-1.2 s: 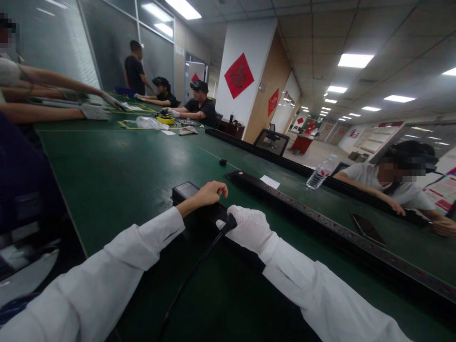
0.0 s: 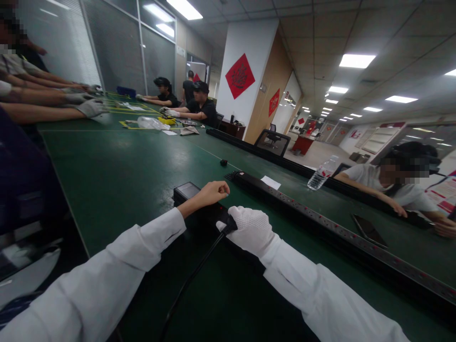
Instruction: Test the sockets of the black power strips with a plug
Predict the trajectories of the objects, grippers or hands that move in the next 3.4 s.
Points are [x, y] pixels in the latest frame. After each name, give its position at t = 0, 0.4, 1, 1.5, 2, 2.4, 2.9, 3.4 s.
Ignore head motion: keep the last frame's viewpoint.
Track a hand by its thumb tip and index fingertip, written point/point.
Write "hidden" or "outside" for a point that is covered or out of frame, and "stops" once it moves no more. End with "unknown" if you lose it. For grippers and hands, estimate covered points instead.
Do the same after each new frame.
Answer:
black plug with cable: [230, 225] [230, 226] [230, 225] [236, 223] [214, 208] [215, 210] stops
left hand: [226, 195]/[228, 194] [228, 198]/[229, 195] [228, 201]/[228, 199] [226, 199]/[226, 197] [218, 188]/[219, 190] [219, 188]/[219, 190] [220, 188]/[220, 190] [221, 191]/[221, 193]
right hand: [223, 221]/[233, 219] [224, 220]/[233, 219] [224, 220]/[232, 219] [224, 221]/[232, 219] [208, 204]/[220, 207] [209, 205]/[221, 206] [207, 208]/[219, 208] [209, 210]/[218, 207]

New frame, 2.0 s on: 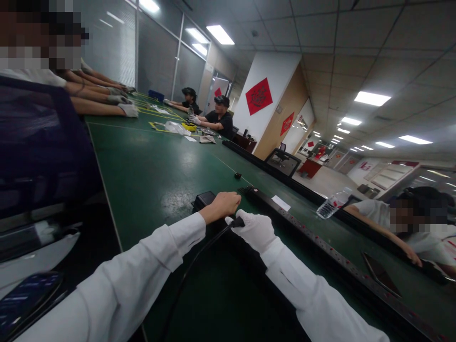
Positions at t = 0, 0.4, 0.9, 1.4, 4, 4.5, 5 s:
black plug with cable: [238, 222] [238, 224] [235, 227] [236, 226] [235, 237] stops

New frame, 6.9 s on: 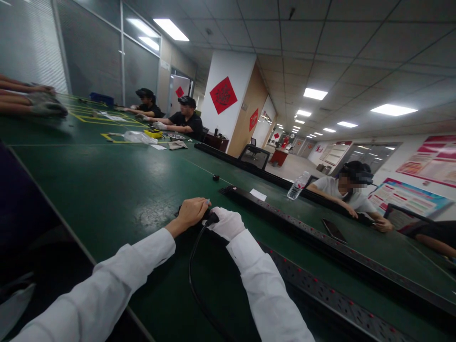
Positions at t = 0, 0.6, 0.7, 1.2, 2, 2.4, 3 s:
black plug with cable: [211, 219] [212, 218] [213, 219] [213, 219] [213, 219] [211, 219] [242, 203]
longer black power strip: [299, 283] [301, 281] [301, 279] [291, 269] [292, 266] [292, 264] [308, 264]
left hand: [207, 202]/[210, 206] [209, 206]/[211, 208] [209, 206]/[210, 209] [209, 204]/[211, 209] [206, 202]/[210, 207] [204, 199]/[210, 204] [204, 198]/[209, 192]
right hand: [205, 222]/[211, 215] [207, 220]/[214, 217] [207, 220]/[213, 217] [207, 220]/[213, 217] [207, 220]/[213, 217] [206, 222]/[210, 209] [240, 195]/[232, 197]

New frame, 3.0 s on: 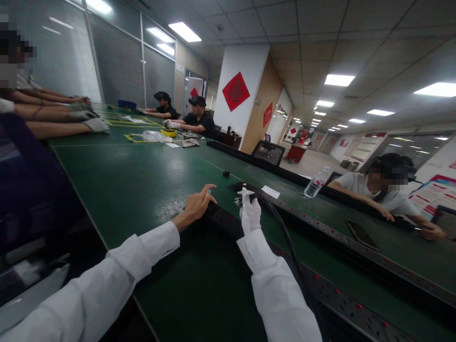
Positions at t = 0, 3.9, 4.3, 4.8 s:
black plug with cable: [249, 198] hidden [394, 274] [435, 277]
shorter black power strip: [313, 226] [321, 236] [316, 228] [322, 206]
left hand: [211, 192]/[216, 186] [263, 205]/[272, 190] [268, 210]/[275, 201] [279, 188]/[289, 174]

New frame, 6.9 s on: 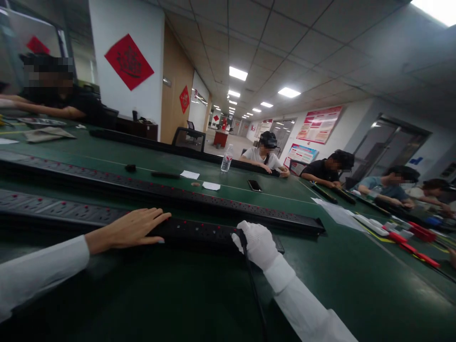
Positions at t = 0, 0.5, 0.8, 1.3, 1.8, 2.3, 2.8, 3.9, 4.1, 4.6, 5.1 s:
shorter black power strip: [107, 219] [127, 220] [134, 220] [129, 218] stops
left hand: [161, 237]/[171, 215] [230, 246]/[227, 221] [232, 245]/[226, 229] stops
right hand: [237, 233]/[241, 230] [235, 234]/[234, 225] stops

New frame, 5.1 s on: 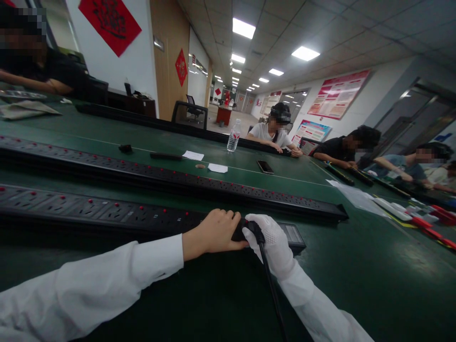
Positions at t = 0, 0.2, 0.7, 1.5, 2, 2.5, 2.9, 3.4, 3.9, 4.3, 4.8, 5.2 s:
black plug with cable: [256, 232] [256, 232] [255, 231] [270, 232] [271, 231] [276, 228] [252, 221] [251, 226] [258, 220] [258, 218] [253, 227] [251, 227]
shorter black power strip: [121, 216] [122, 216] [121, 215] [124, 215] [119, 213] [114, 214] [110, 215] [111, 214] [112, 214] [113, 214] [115, 211] [115, 210]
right hand: [249, 230]/[248, 218] [249, 230]/[248, 218] [246, 228]/[249, 219] [259, 225]/[261, 224] [264, 222]/[266, 221] [279, 211]/[268, 209] [247, 211]/[246, 209] [244, 217]/[247, 217] [250, 212]/[247, 207] [249, 210]/[246, 204] [246, 216]/[246, 204] [244, 216]/[244, 204]

